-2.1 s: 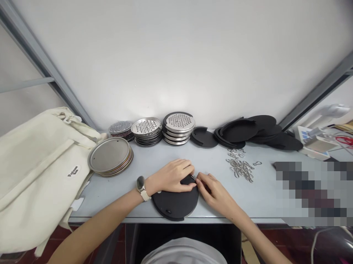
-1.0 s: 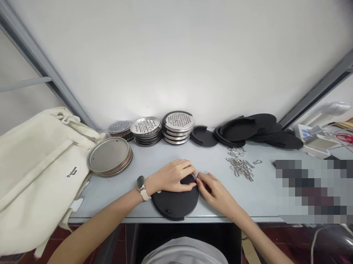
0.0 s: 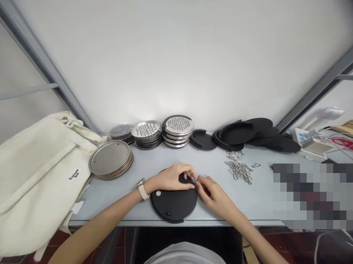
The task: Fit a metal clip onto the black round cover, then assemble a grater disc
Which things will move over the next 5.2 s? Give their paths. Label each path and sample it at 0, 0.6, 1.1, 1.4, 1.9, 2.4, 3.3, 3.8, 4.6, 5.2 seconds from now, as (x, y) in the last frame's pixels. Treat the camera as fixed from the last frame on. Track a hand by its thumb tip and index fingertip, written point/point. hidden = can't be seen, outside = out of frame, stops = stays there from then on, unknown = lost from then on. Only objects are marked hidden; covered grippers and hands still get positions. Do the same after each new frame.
left hand: (194, 188)/(194, 180) (193, 186)/(194, 178) (193, 187)/(194, 176) (193, 188)/(195, 179) (196, 193)/(195, 182) (195, 193)/(191, 181) (194, 195)/(191, 183) (194, 195)/(192, 185) (195, 196)/(194, 188) (194, 195)/(192, 186)
right hand: (197, 182)/(202, 193) (196, 181)/(196, 187) (195, 181)/(196, 189) (195, 181)/(196, 189) (196, 183)/(197, 191) (196, 185)/(203, 195) (198, 188)/(205, 196) (199, 189)/(204, 198) stops

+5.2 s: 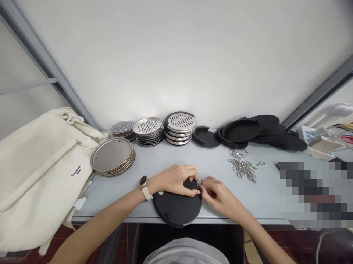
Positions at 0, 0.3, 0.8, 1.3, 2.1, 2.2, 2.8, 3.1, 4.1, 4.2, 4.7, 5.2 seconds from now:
left hand: (197, 193)/(196, 184) (197, 189)/(196, 180) (199, 190)/(196, 177) (198, 190)/(194, 181) (198, 190)/(195, 184) (198, 191)/(195, 184) (197, 183)/(194, 182) (195, 181)/(194, 180) (197, 187)/(194, 177) (196, 191)/(193, 177) (196, 189)/(193, 178) (196, 188)/(195, 176)
right hand: (202, 188)/(210, 197) (199, 183)/(206, 194) (199, 181)/(206, 191) (200, 184)/(210, 193) (201, 186)/(209, 193) (201, 186)/(207, 193) (200, 184)/(208, 195) (199, 182)/(206, 193) (200, 183)/(207, 193) (200, 183)/(208, 193) (200, 183)/(208, 194) (200, 181)/(206, 193)

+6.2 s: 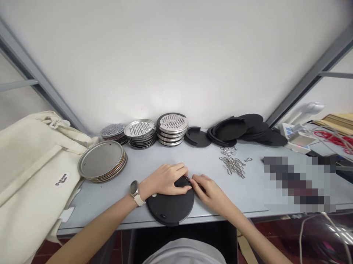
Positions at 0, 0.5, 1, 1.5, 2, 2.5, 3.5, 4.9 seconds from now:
left hand: (188, 187)/(185, 179) (189, 187)/(187, 179) (191, 187)/(190, 180) (191, 189)/(188, 183) (191, 191)/(189, 182) (191, 191)/(189, 184) (189, 178)/(188, 179) (189, 188)/(191, 180)

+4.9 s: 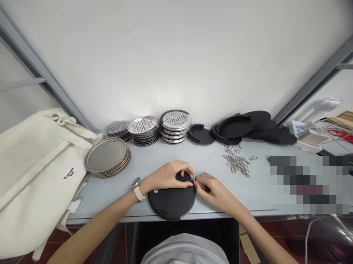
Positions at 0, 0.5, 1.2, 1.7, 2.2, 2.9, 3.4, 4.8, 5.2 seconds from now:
left hand: (191, 185)/(193, 177) (192, 184)/(192, 176) (191, 184)/(191, 174) (190, 183)/(189, 178) (190, 183)/(187, 177) (190, 183)/(191, 177) (190, 187)/(196, 167) (191, 186)/(194, 173) (190, 178)/(193, 173)
right hand: (195, 183)/(203, 193) (195, 180)/(198, 191) (192, 177)/(195, 186) (194, 179)/(197, 188) stops

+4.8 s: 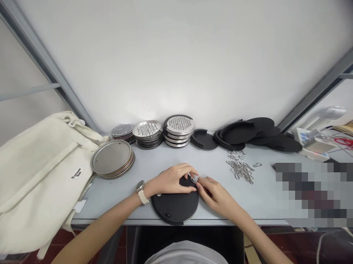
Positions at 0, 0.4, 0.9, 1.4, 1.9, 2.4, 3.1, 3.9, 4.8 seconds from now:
left hand: (195, 191)/(198, 178) (194, 182)/(197, 177) (193, 175)/(194, 177) (192, 173)/(192, 176) (192, 175)/(193, 178) (192, 176)/(192, 179) (193, 177)/(193, 179) (194, 179)/(193, 181) (196, 193)/(197, 184)
right hand: (199, 185)/(201, 194) (199, 185)/(204, 194) (197, 185)/(197, 186) (197, 185)/(202, 192) (198, 185)/(197, 185) (198, 184)/(197, 185) (197, 183)/(198, 187) (199, 185)/(200, 190) (199, 187)/(202, 194)

